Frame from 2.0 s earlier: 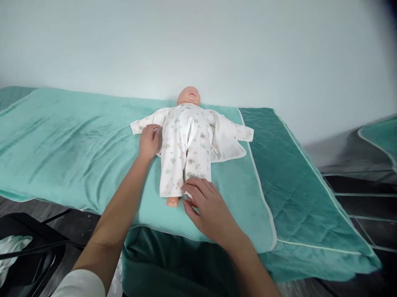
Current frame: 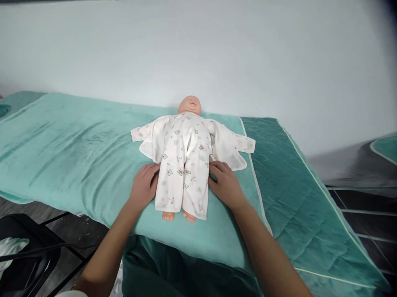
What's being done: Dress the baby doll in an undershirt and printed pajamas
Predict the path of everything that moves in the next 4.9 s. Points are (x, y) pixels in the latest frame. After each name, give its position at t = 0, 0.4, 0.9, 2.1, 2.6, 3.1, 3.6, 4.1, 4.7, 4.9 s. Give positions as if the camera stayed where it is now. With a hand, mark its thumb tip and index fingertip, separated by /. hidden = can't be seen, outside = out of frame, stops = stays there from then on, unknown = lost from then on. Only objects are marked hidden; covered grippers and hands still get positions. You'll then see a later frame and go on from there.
left hand: (159, 176)/(168, 164) (179, 221)/(182, 204) (194, 209)/(200, 203) (172, 170)/(179, 160) (172, 168)/(174, 164) (165, 174)/(165, 175) (145, 147)/(141, 144) (139, 143)/(137, 148) (137, 142)/(133, 154) (138, 135)/(135, 147)
right hand: (209, 175)/(202, 171) (209, 175)/(203, 174) (207, 173)/(203, 172) (205, 178)/(199, 173) (200, 177)/(198, 174) (203, 177)/(200, 178) (234, 158)/(239, 156) (233, 150)/(238, 156) (198, 121)/(203, 128) (198, 118)/(198, 122)

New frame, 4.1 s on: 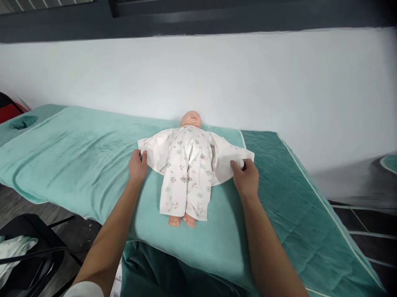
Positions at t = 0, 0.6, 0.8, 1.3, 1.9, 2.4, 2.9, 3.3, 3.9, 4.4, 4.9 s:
left hand: (145, 151)/(143, 156) (144, 151)/(139, 161) (145, 145)/(141, 155) (194, 169)/(194, 171) (191, 127)/(191, 130) (192, 123)/(192, 125) (191, 124)/(190, 125) (190, 124)/(188, 125) (187, 129)/(190, 126) (188, 128)/(193, 128) (185, 129)/(192, 128)
right hand: (232, 161)/(236, 167) (199, 134)/(202, 141) (199, 131)/(199, 134) (202, 131)/(202, 134) (201, 130)/(198, 130) (198, 131)/(196, 128) (194, 126)/(191, 125) (193, 129)/(190, 127) (194, 129)/(192, 129) (195, 129)/(191, 131) (195, 130)/(191, 132)

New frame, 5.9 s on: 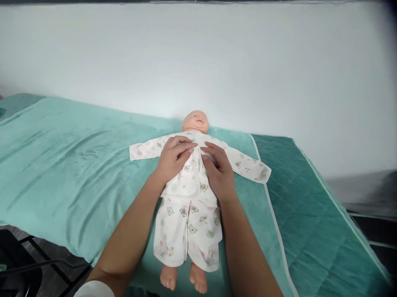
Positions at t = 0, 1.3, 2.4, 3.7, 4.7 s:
left hand: (192, 149)/(199, 147) (201, 143)/(200, 146) (200, 145)/(200, 147) (199, 148)/(198, 146) (196, 149)/(198, 144)
right hand: (205, 156)/(201, 151) (206, 145)/(205, 147) (200, 148)/(202, 143) (198, 154)/(197, 144) (195, 155)/(197, 142)

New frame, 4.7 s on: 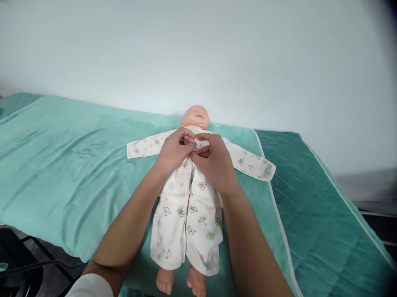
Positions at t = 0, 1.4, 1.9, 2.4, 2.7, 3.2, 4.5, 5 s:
left hand: (193, 146)/(196, 141) (196, 163)/(193, 165) (198, 162)/(195, 166) (197, 164)/(192, 165) (195, 165)/(191, 167) (192, 166)/(192, 166) (182, 152)/(181, 151) (192, 154)/(200, 156)
right hand: (193, 152)/(194, 138) (196, 155)/(202, 170) (198, 159)/(199, 176) (196, 164)/(198, 163) (193, 168)/(198, 163) (192, 169)/(197, 164) (211, 155)/(211, 156) (202, 157)/(201, 143)

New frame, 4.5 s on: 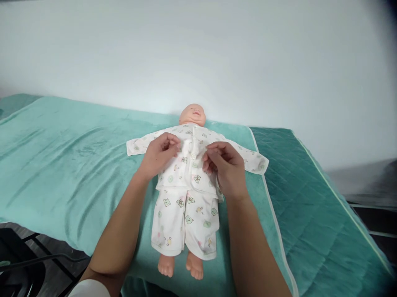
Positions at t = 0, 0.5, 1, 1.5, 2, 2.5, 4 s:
white printed pajama top: (192, 158) (192, 158) (192, 158) (192, 158) (191, 157) (191, 156) (186, 168)
left hand: (180, 147)/(179, 146) (190, 148)/(197, 151) (192, 149)/(200, 140) (189, 149)/(187, 155) (138, 155)/(133, 142) (124, 151)/(127, 138) (158, 243)/(161, 238)
right hand: (207, 149)/(207, 150) (199, 151)/(198, 139) (198, 152)/(195, 138) (201, 151)/(198, 137) (238, 167)/(246, 156) (240, 169)/(251, 159) (204, 248)/(205, 246)

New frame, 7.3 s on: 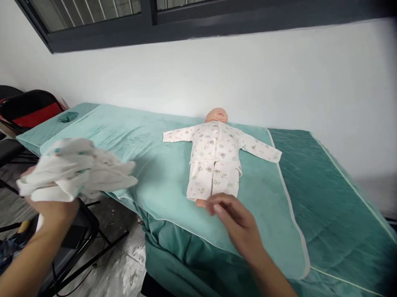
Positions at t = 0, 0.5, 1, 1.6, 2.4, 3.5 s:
crumpled white garment with teal print: hidden (241, 182) (305, 174) (313, 195) stops
right hand: (213, 204)/(209, 201) (234, 174)/(232, 150) (292, 184)/(306, 175) (244, 170)/(248, 156) (222, 128)/(219, 124) (223, 128)/(220, 124)

